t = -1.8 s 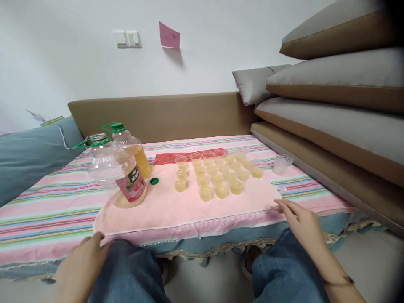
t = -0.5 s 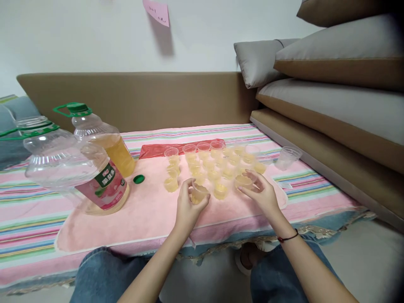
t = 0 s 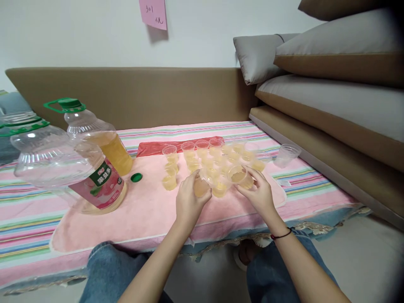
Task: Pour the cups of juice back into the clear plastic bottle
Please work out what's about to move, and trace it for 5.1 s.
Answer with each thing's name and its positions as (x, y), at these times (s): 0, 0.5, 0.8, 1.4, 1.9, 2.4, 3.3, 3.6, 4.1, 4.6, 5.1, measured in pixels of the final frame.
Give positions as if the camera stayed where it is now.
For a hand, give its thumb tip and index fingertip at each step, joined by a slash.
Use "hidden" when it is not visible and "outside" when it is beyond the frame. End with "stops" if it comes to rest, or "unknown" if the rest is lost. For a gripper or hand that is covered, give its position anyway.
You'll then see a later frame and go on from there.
clear plastic cup: (202, 185) (204, 183) (206, 181) (207, 181) (208, 180) (208, 181) (201, 180) (186, 173) (194, 154) (205, 155) (208, 157)
clear plastic cup: (241, 177) (241, 177) (239, 177) (238, 178) (238, 178) (238, 179) (246, 178) (250, 169) (234, 152) (230, 156) (225, 157)
left hand: (207, 189)/(200, 172) (206, 188)/(202, 169) (206, 188)/(204, 168) (206, 187)/(205, 167) (206, 187)/(208, 167) (205, 187)/(209, 166) (208, 184)/(195, 167) (200, 174)/(183, 162) (204, 158)/(196, 140) (207, 163)/(206, 145) (204, 164)/(209, 147)
right hand: (236, 183)/(241, 167) (239, 183)/(241, 166) (240, 183)/(240, 165) (239, 183)/(238, 165) (239, 182)/(237, 166) (239, 183)/(235, 166) (238, 179)/(248, 164) (241, 173)/(252, 161) (228, 158)/(234, 146) (229, 162)/(228, 149) (230, 163)/(222, 152)

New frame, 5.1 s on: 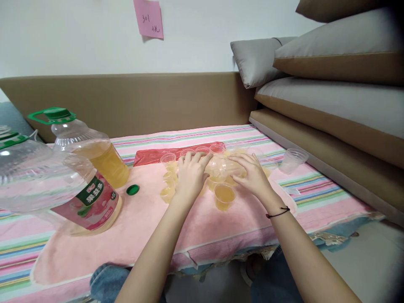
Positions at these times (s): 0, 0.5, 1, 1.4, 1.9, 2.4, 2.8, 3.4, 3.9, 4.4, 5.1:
clear plastic cup: (210, 167) (211, 168) (207, 165) (200, 165) (187, 174) (195, 197) (193, 198) (195, 200) (197, 202) (198, 200) (306, 140)
clear plastic cup: (230, 167) (229, 168) (226, 167) (226, 167) (232, 165) (221, 163) (209, 182) (208, 190) (207, 194) (210, 192) (303, 140)
left hand: (206, 174)/(212, 156) (206, 175)/(213, 157) (200, 173)/(207, 152) (198, 173)/(199, 152) (199, 176)/(188, 163) (210, 208)/(197, 183) (209, 213)/(196, 187) (209, 213)/(197, 188) (210, 214)/(199, 189) (204, 213)/(191, 176) (203, 198)/(206, 197)
right hand: (234, 173)/(226, 160) (236, 173)/(224, 161) (235, 172)/(219, 162) (234, 173)/(217, 164) (229, 172)/(230, 156) (221, 177)/(218, 159) (204, 198)/(201, 172) (212, 202)/(210, 166) (212, 211)/(208, 170) (219, 205)/(217, 165) (314, 137)/(313, 116)

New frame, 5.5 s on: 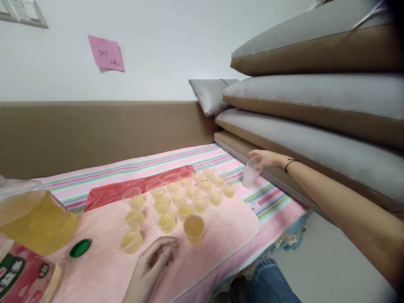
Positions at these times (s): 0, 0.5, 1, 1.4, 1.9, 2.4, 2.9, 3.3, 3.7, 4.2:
clear plastic cup: (194, 229) (194, 229) (194, 229) (194, 229) (194, 229) (196, 234) (196, 240) (137, 244) outside outside
left hand: (172, 244)/(176, 243) (167, 244)/(173, 241) (145, 261)/(153, 253) (96, 290)/(111, 272) outside/(66, 294) outside outside outside outside outside
right hand: (256, 169)/(247, 157) (249, 162)/(245, 147) (272, 295)/(272, 269) outside/(274, 285) (226, 272)/(227, 243) (187, 247)/(198, 221) (186, 254)/(197, 222) (106, 270)/(133, 217) outside unknown

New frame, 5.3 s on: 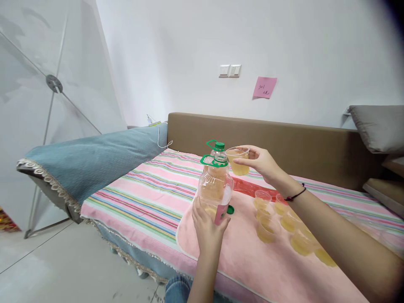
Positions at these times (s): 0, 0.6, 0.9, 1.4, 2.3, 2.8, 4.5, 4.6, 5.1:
clear plastic cup: (239, 161) (241, 159) (241, 158) (240, 155) (239, 152) (238, 150) hidden (219, 149) (217, 149)
right hand: (232, 160)/(234, 150) (233, 160)/(234, 148) (233, 160)/(233, 148) (233, 159)/(231, 148) (232, 158)/(227, 148) (231, 156)/(226, 148) unknown

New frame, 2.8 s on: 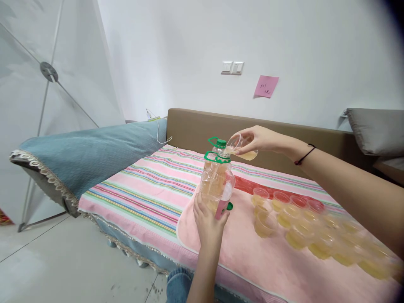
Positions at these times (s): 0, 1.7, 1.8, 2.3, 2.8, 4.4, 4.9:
clear plastic cup: (242, 146) hidden (224, 145) (222, 145) (227, 145) outside outside
left hand: (223, 211)/(202, 191) (220, 209)/(201, 192) (219, 209)/(200, 192) (220, 209)/(201, 192) (220, 208)/(200, 192) (280, 221)/(268, 204) unknown

